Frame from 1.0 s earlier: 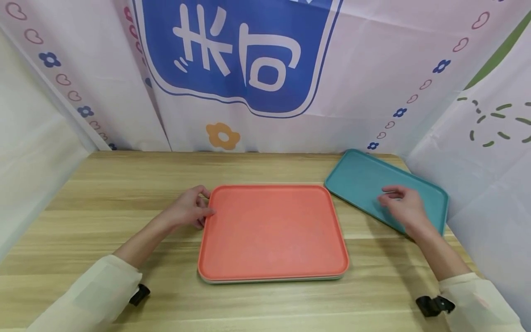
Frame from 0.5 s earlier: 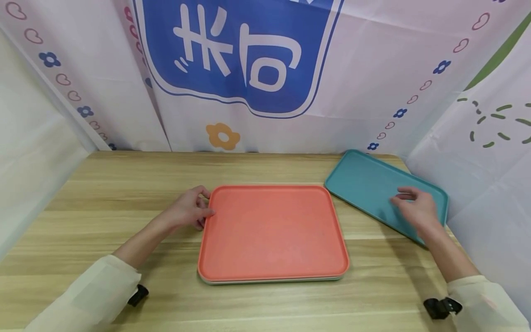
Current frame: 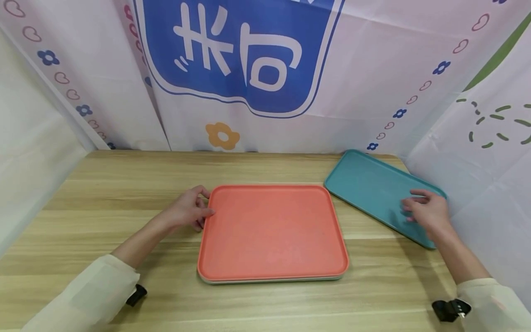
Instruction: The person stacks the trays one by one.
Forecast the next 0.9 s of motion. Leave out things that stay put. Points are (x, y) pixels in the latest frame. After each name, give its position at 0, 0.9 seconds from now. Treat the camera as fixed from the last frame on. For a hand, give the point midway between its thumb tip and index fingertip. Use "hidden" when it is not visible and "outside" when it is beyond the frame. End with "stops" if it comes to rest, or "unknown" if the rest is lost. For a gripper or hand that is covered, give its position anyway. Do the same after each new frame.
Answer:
right hand: (398, 194) (428, 201)

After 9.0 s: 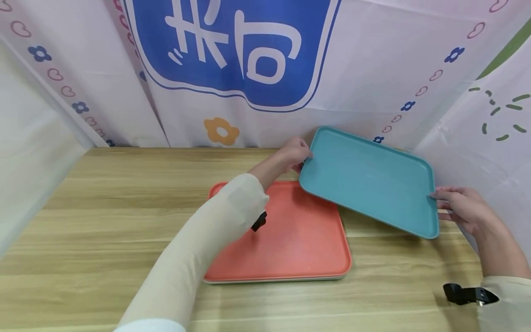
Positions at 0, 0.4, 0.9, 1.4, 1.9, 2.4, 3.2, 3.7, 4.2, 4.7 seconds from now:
teal tray: (370, 182) (366, 182) (361, 181) (356, 181) (348, 183) (338, 186) (321, 187) (309, 190) (302, 191) (290, 199)
left hand: (303, 156) (300, 154) (294, 155) (288, 158) (279, 162) (269, 165) (252, 167) (240, 171) (231, 173) (218, 185)

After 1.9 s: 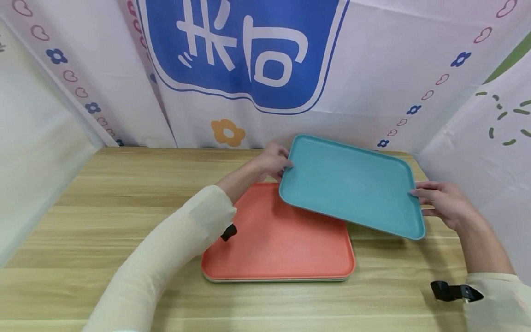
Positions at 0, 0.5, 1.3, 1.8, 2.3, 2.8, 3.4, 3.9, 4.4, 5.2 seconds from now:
teal tray: (353, 185) (343, 188) (326, 189) (314, 191) (307, 192) (294, 200) (288, 207) (284, 213) (283, 218) (279, 222)
left hand: (285, 163) (275, 166) (258, 167) (246, 171) (237, 173) (224, 185) (216, 195) (212, 202) (212, 206) (208, 210)
right hand: (403, 188) (392, 186) (376, 185) (365, 185) (358, 186) (347, 193) (341, 197) (338, 201) (337, 203) (333, 207)

